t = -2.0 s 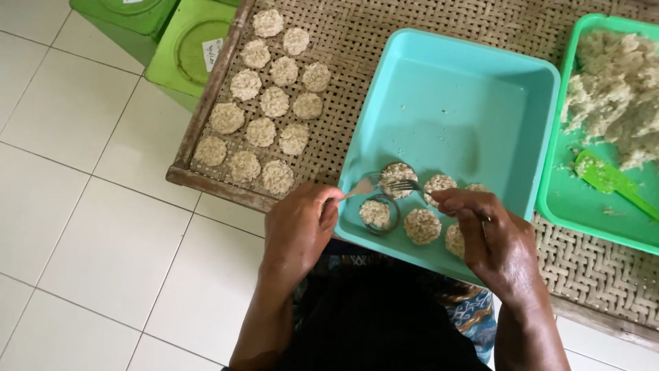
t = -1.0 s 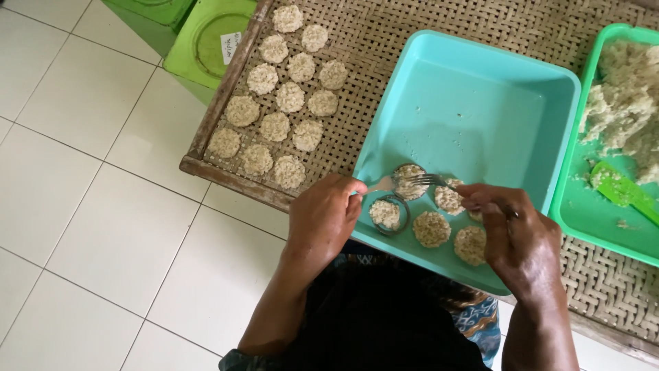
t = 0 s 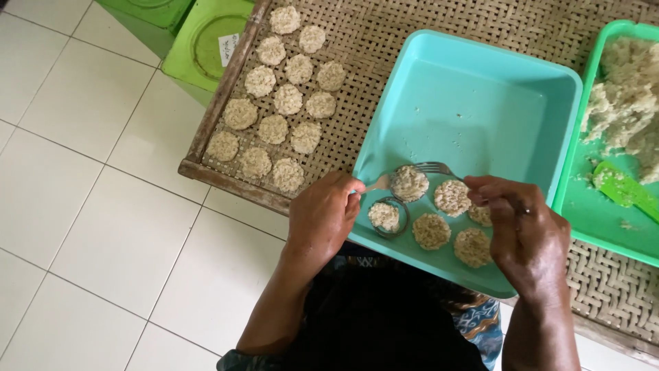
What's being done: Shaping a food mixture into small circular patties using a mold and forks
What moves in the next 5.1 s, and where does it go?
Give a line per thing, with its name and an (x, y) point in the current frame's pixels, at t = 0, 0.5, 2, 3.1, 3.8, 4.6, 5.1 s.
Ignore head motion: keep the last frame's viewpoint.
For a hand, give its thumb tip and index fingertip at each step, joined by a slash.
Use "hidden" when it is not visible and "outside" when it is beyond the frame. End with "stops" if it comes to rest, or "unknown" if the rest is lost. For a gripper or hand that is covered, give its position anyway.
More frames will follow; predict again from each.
metal fork: (369, 188) (354, 190) (362, 223) (359, 219) (354, 216) (362, 213) (353, 208)
metal fork: (461, 179) (464, 195) (447, 212) (441, 206) (430, 210) (436, 206) (466, 191)
left hand: (354, 199)/(359, 191) (339, 202)/(342, 196) (345, 232)/(349, 227) (341, 226)/(345, 224) (337, 226)/(341, 222) (346, 223)/(351, 217) (336, 220)/(340, 213)
right hand: (495, 196)/(490, 190) (503, 211)/(508, 205) (478, 231)/(477, 225) (470, 229)/(469, 221) (454, 230)/(454, 220) (463, 232)/(462, 223) (493, 217)/(488, 215)

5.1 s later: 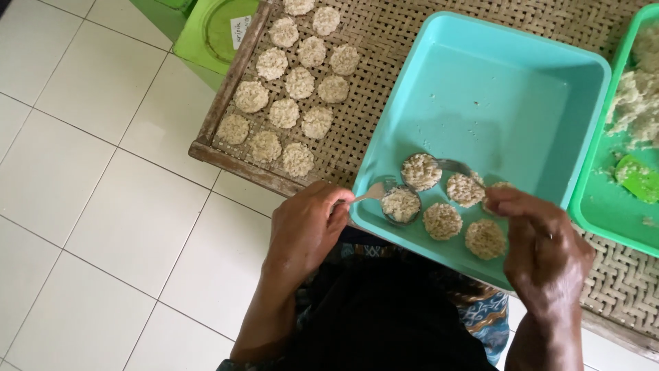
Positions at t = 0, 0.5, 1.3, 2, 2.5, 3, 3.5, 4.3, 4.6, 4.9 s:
metal fork: (360, 198) (381, 181) (356, 184) (358, 189) (343, 212) (355, 217) (354, 209) (357, 207) (364, 210) (365, 215)
metal fork: (480, 183) (468, 179) (466, 194) (461, 194) (438, 206) (430, 214) (432, 206) (430, 206) (449, 205) (448, 215)
left hand: (343, 209)/(348, 202) (364, 192)/(367, 186) (341, 199)/(345, 193) (340, 205)/(344, 197) (326, 221)/(330, 216) (339, 224)/(342, 221) (339, 215)/(341, 213) (341, 215)/(344, 212) (347, 218)/(349, 214) (347, 222)/(350, 218)
right hand: (507, 212)/(503, 209) (496, 199)/(491, 195) (502, 217)/(504, 212) (493, 216)/(490, 210) (467, 227)/(466, 216) (461, 235)/(459, 225) (465, 226)/(462, 214) (463, 234)/(456, 219) (482, 228)/(480, 218) (480, 235)/(477, 224)

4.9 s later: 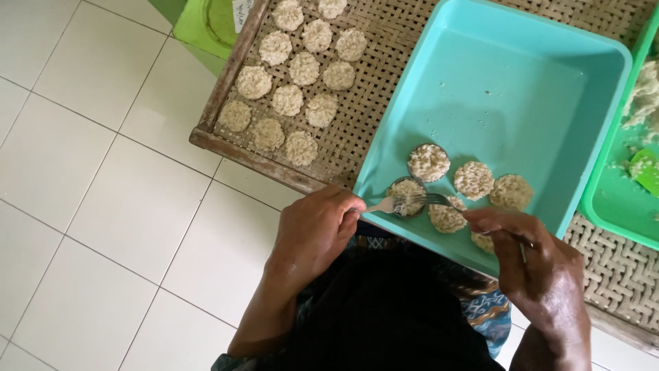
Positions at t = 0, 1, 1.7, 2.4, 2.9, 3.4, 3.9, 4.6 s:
metal fork: (372, 209) (367, 216) (352, 210) (362, 217) (360, 212) (360, 211) (363, 206) (349, 205)
metal fork: (459, 210) (454, 214) (447, 219) (430, 219) (440, 213) (435, 208) (455, 209) (452, 215)
left hand: (353, 215)/(356, 212) (350, 221)/(355, 217) (334, 219)/(338, 213) (344, 220)/(350, 217) (341, 217)/(347, 215) (346, 214)/(348, 213) (347, 211)/(349, 208) (331, 215)/(336, 207)
right hand: (492, 232)/(490, 221) (486, 237)/(487, 223) (478, 245)/(480, 231) (460, 250)/(452, 234) (471, 243)/(468, 228) (464, 239)/(460, 224) (485, 235)/(483, 224) (482, 245)/(480, 231)

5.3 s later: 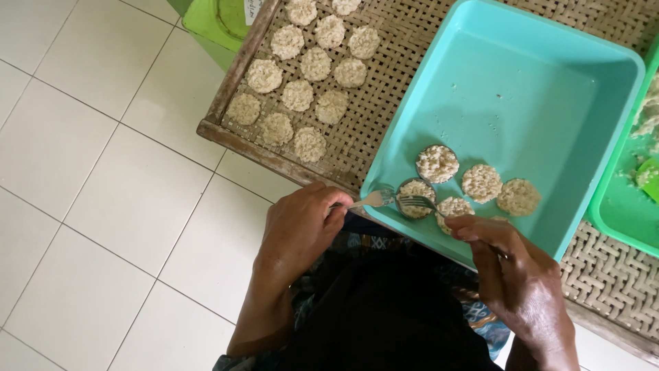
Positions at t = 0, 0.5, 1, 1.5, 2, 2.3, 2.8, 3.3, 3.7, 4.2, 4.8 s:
metal fork: (358, 204) (369, 206) (372, 201) (376, 205) (374, 208) (376, 204) (392, 178) (414, 173) (424, 168) (635, 202) outside
metal fork: (442, 214) (446, 204) (474, 206) (464, 214) (465, 222) (458, 218) (485, 182) (514, 181) (512, 181) outside outside
left hand: (341, 212)/(345, 206) (352, 209)/(356, 208) (358, 205)/(358, 205) (359, 209)/(361, 207) (356, 211)/(359, 210) (356, 210)/(359, 207) (375, 182)/(377, 183) (398, 174)/(397, 176) (405, 179)/(413, 169) (553, 229)/(624, 204) (627, 281)/outside
right hand: (475, 244)/(471, 231) (475, 234)/(474, 218) (503, 231)/(505, 223) (496, 242)/(497, 231) (500, 253)/(497, 241) (492, 251)/(492, 237) (524, 198)/(522, 191) (550, 196)/(546, 192) (532, 217)/(528, 210) outside (649, 265)/(658, 261)

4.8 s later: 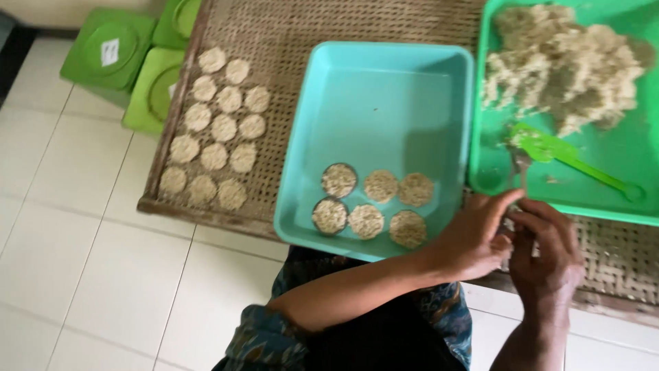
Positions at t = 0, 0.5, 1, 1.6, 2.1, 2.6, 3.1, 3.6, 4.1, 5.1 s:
metal fork: (522, 179) (538, 207) (375, 128) (271, 145) (271, 150) (275, 151) (277, 152) (278, 152) (279, 152) (285, 153)
metal fork: (513, 181) (531, 196) (335, 149) (251, 160) (253, 162) (257, 161) (259, 163) (261, 163) (260, 162) (266, 162)
metal ring mold: (339, 180) (339, 180) (339, 180) (339, 180) (339, 180) (339, 180) (338, 187) (333, 187) (330, 186) (326, 185)
left hand: (499, 243)/(518, 195) (488, 237)/(504, 194) (339, 166)/(359, 173) (247, 165)/(269, 181) (249, 168)/(269, 185) (254, 169)/(271, 187) (255, 170)/(274, 187) (256, 170)/(276, 186) (256, 170)/(275, 186) (262, 170)/(280, 187)
right hand: (518, 224)/(517, 219) (548, 215)/(545, 231) (362, 203)/(358, 203) (340, 194)/(299, 165) (337, 197)/(300, 170) (350, 199)/(314, 172) (350, 200)/(312, 171) (351, 200)/(307, 170) (345, 201)/(308, 176) (345, 198)/(306, 168)

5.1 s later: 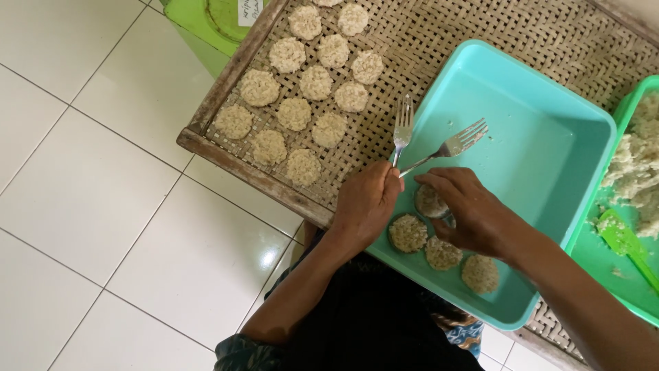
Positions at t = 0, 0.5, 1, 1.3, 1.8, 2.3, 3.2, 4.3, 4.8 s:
metal fork: (427, 159) (429, 160) (425, 157) (426, 156) (424, 158) (431, 156) (432, 158) (430, 157) (452, 161)
metal fork: (396, 158) (398, 158) (397, 155) (396, 155) (395, 157) (400, 154) (401, 156) (400, 156) (419, 158)
metal ring mold: (432, 200) (465, 191) (527, 195) (524, 201) (522, 204) (530, 206) stops
metal ring mold: (408, 234) (408, 234) (408, 234) (408, 234) (408, 234) (408, 234) (409, 230) (411, 230) (566, 155)
left hand: (392, 167)/(397, 189) (397, 176)/(397, 185) (395, 172)/(397, 186) (396, 172)/(396, 186) (394, 173)/(394, 186) (400, 171)/(399, 186) (399, 167)/(401, 188) (398, 166)/(399, 188) (417, 177)/(413, 186)
right hand: (439, 218)/(419, 174) (466, 219)/(454, 167) (523, 222)/(518, 172) (528, 223)/(512, 174) (532, 214)/(516, 172) (432, 252)/(416, 224) (415, 240)/(404, 217) (428, 249)/(404, 220) (556, 184)/(569, 126)

